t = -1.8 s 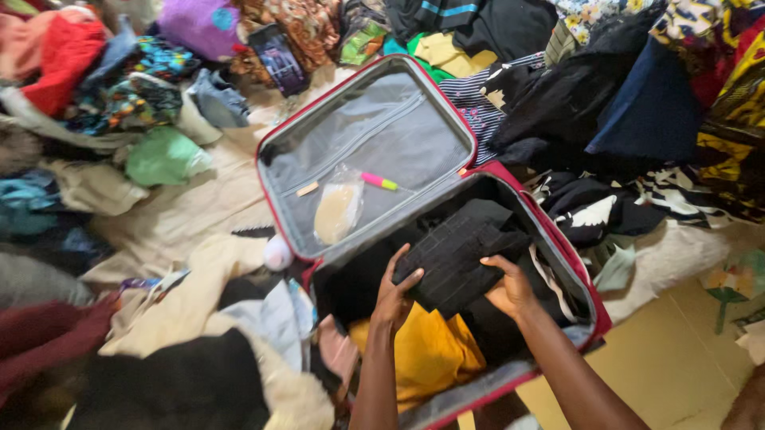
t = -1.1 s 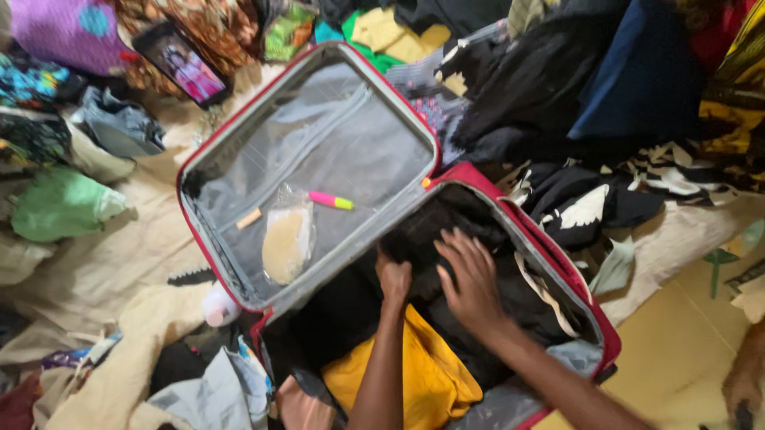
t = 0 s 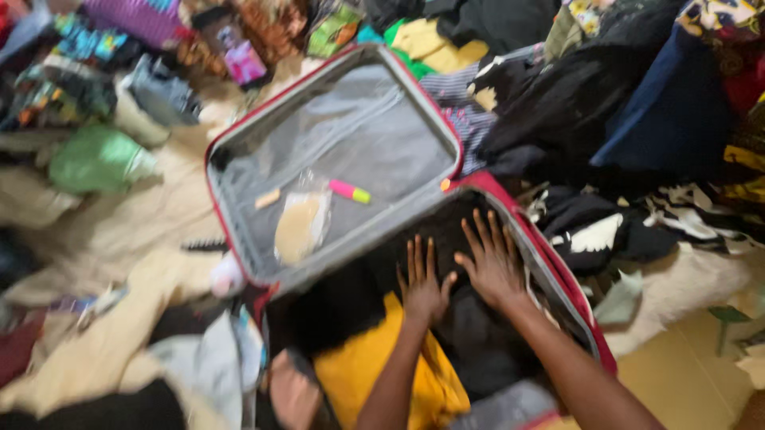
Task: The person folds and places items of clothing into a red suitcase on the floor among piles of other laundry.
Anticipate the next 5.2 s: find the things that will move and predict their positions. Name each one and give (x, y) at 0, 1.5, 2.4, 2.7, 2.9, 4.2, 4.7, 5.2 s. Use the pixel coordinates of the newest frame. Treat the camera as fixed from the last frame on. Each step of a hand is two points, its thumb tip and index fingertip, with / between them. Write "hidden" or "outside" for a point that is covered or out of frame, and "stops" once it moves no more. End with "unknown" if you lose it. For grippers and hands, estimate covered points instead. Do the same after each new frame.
black trousers with button: (102, 412) outside outside outside outside outside outside outside
left hand: (456, 276)/(426, 243) outside outside outside outside outside outside outside
right hand: (457, 258)/(466, 220) outside outside outside outside (249, 393)/(270, 377) outside outside

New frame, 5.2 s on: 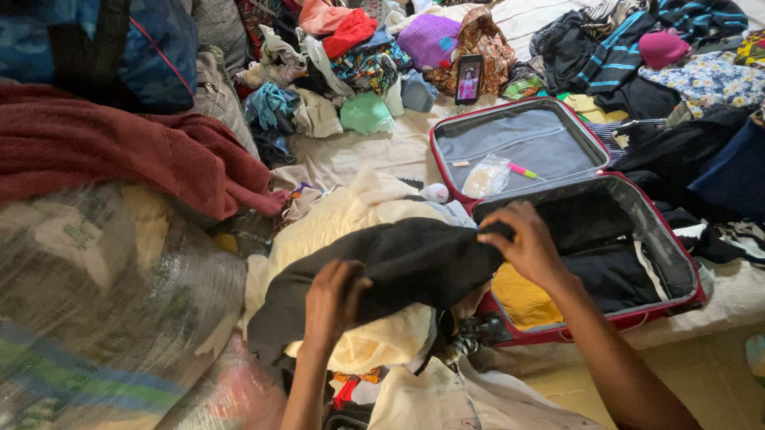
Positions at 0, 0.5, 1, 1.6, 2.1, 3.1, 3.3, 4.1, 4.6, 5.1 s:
black trousers with button: (382, 265) (373, 261) (347, 224) (380, 273) (379, 276) (380, 291) (370, 294) (379, 272) (364, 270) (350, 267)
left hand: (366, 279)/(359, 267) (271, 258)/(267, 252) (202, 286)/(190, 262) (364, 198)/(354, 192) (395, 214)/(379, 207) (285, 295)/(271, 279) (255, 303)/(242, 295) (375, 248)/(351, 229) (437, 297)/(395, 259) (367, 316)/(367, 291)
right hand: (479, 238)/(485, 223) (468, 213)/(475, 202) (476, 240)/(481, 230) (463, 234)/(470, 228) (451, 208)/(450, 209) (489, 225)/(481, 219) (499, 219)/(496, 217) (458, 263)/(471, 250) (479, 254)/(480, 245) (483, 251)/(477, 233)

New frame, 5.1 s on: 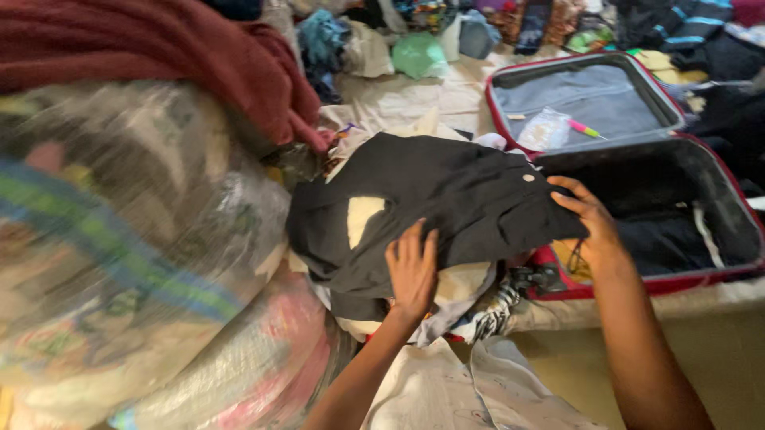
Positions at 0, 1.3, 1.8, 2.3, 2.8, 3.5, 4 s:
black trousers with button: (412, 205) (407, 210) (409, 222) (409, 223) (423, 207) (432, 213) (438, 204)
left hand: (428, 256)/(432, 229) (336, 290)/(319, 273) (302, 330)/(274, 333) (373, 212)/(360, 211) (454, 214)/(440, 189) (513, 284)/(488, 225) (437, 291)/(426, 261)
right hand: (557, 198)/(550, 180) (415, 274)/(370, 262) (414, 310)/(366, 298) (460, 226)/(449, 213) (489, 279)/(485, 225) (533, 271)/(497, 231) (532, 211)/(527, 194)

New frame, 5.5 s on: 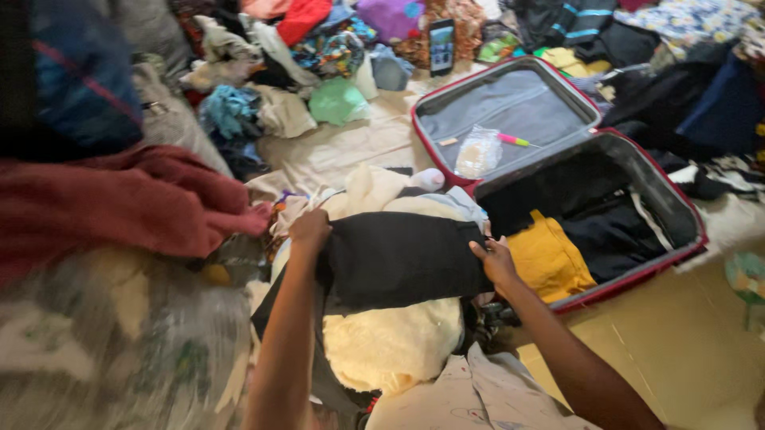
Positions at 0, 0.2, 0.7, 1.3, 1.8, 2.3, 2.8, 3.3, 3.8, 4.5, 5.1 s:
black trousers with button: (388, 260) (393, 264) (383, 266) (376, 271) (355, 282) (351, 282) (311, 309) (348, 281) (365, 265) (361, 272) (360, 270)
left hand: (331, 227)/(324, 224) (335, 227)/(330, 222) (423, 251)/(409, 226) (419, 262)/(411, 244) (328, 371)/(289, 377) (213, 393)/(207, 388) (95, 351)/(102, 357) (153, 291)/(192, 277) (328, 291)/(310, 292) (291, 288)/(302, 290) (296, 280)/(271, 284)
right hand: (472, 244)/(472, 244) (483, 252)/(482, 251) (477, 243)/(484, 249) (475, 240)/(488, 215) (368, 312)/(367, 263) (375, 311)/(372, 264) (334, 327)/(323, 274) (365, 311)/(341, 285) (352, 307)/(348, 295) (346, 327)/(336, 283) (344, 325)/(324, 298)

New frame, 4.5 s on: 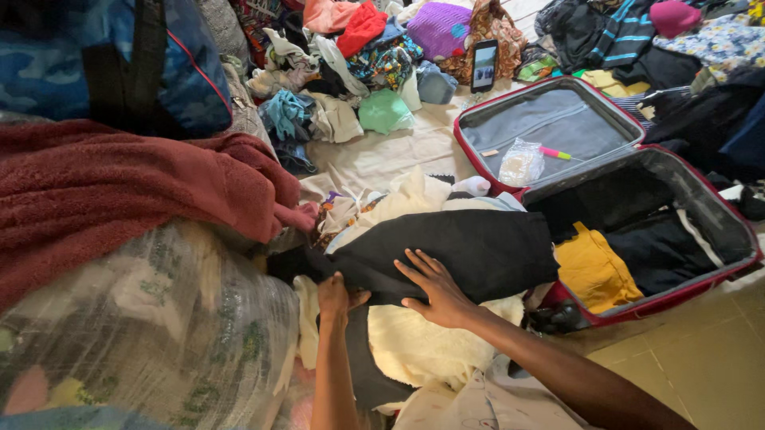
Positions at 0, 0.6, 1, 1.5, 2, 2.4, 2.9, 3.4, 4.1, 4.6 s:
black trousers with button: (412, 257) (410, 255) (414, 254) (394, 253) (361, 256) (377, 282) (381, 289) (382, 281) (371, 283) (323, 273)
left hand: (339, 272)/(349, 276) (345, 264)/(319, 269) (329, 269)/(327, 286) (264, 270)/(276, 252) (106, 270)/(90, 247) (246, 293)/(249, 265) (272, 304)/(273, 297) (307, 315)/(299, 320) (234, 301)/(237, 307) (15, 291)/(20, 262)
right hand: (403, 303)/(395, 260) (400, 303)/(382, 275) (402, 303)/(383, 278) (401, 310)/(383, 275) (398, 312)/(382, 274) (371, 260)/(369, 231) (326, 265)/(323, 236) (348, 228)/(340, 225) (301, 217)/(287, 192) (377, 305)/(368, 257)

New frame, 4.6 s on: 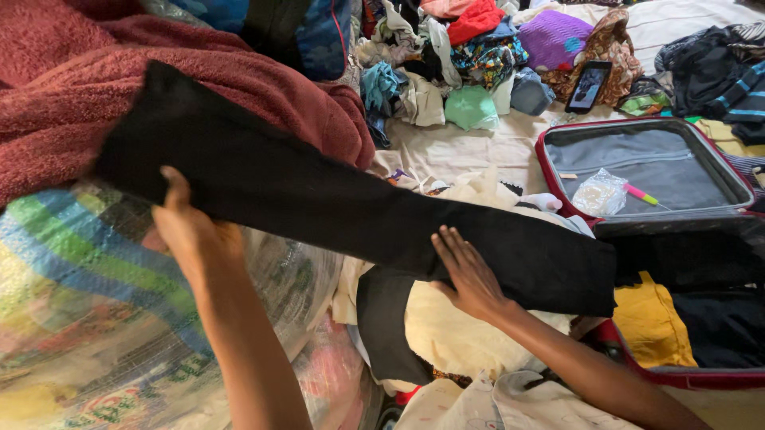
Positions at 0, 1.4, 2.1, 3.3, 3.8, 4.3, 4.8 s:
black trousers with button: (400, 233) (473, 251) (504, 249) (484, 251) (493, 250) stops
left hand: (167, 164)/(171, 143) (400, 211)/(403, 177) (537, 283)/(534, 246) (433, 263)/(431, 239) (426, 266)/(426, 254) (429, 262)/(429, 257) (436, 272)/(433, 263)
right hand: (432, 282)/(438, 233) (481, 239)/(457, 216) (616, 263)/(600, 258) (595, 259)/(575, 275) (546, 276)/(542, 254) (540, 277)/(541, 268) (547, 280)/(550, 275)

